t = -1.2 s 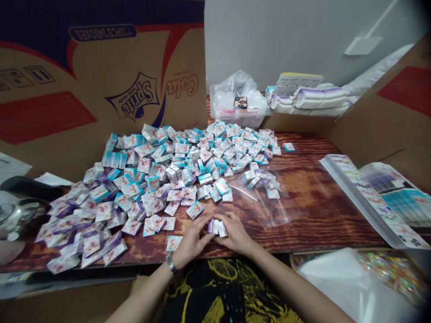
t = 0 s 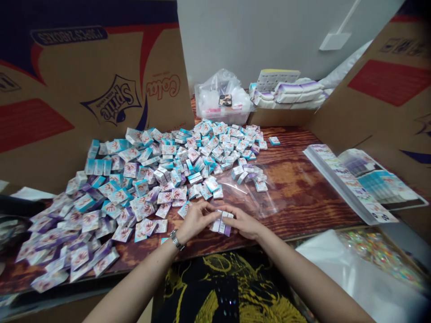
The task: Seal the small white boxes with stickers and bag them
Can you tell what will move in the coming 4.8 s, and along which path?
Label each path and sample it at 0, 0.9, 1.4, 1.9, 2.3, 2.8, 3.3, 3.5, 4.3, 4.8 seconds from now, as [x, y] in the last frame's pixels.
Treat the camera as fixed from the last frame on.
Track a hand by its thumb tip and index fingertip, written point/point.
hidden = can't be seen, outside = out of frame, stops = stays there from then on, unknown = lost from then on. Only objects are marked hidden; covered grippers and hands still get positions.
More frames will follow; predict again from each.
bunch of small white and purple boxes: [222, 223] [300, 229] [262, 196] [247, 191] [238, 185] [235, 180] [235, 176] [237, 178] [239, 174] [239, 174]
clear plastic bag with small boxes: [253, 188] [251, 190] [247, 190] [246, 190] [247, 194] [247, 194] [245, 192] [247, 192] [244, 193] [242, 191]
left hand: [220, 213]/[216, 213] [270, 210]/[272, 194] [246, 203]/[241, 202] [238, 202]/[241, 191] [233, 199]/[234, 189] [234, 199]/[235, 190] [237, 197]/[239, 190] [236, 198]/[240, 190] [236, 194]/[238, 186] [241, 181]/[240, 166]
right hand: [221, 220]/[215, 211] [300, 228]/[298, 215] [258, 200]/[259, 188] [244, 197]/[242, 183] [236, 189]/[236, 177] [235, 187]/[236, 173] [238, 186]/[234, 175] [239, 186]/[236, 177] [253, 179]/[254, 171] [250, 178]/[248, 171]

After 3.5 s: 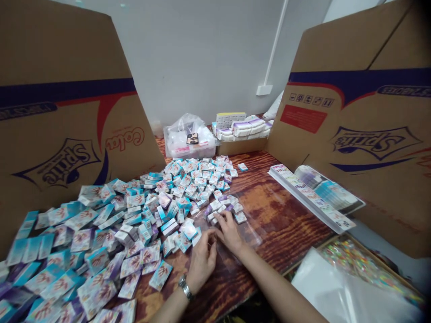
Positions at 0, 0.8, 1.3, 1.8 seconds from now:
left hand: [214, 243]/[217, 233] [213, 239]/[214, 228] [216, 221]/[213, 204] [216, 217]/[215, 203]
right hand: [217, 225]/[213, 215] [229, 213]/[229, 205] [226, 212]/[224, 205] [227, 210]/[226, 203]

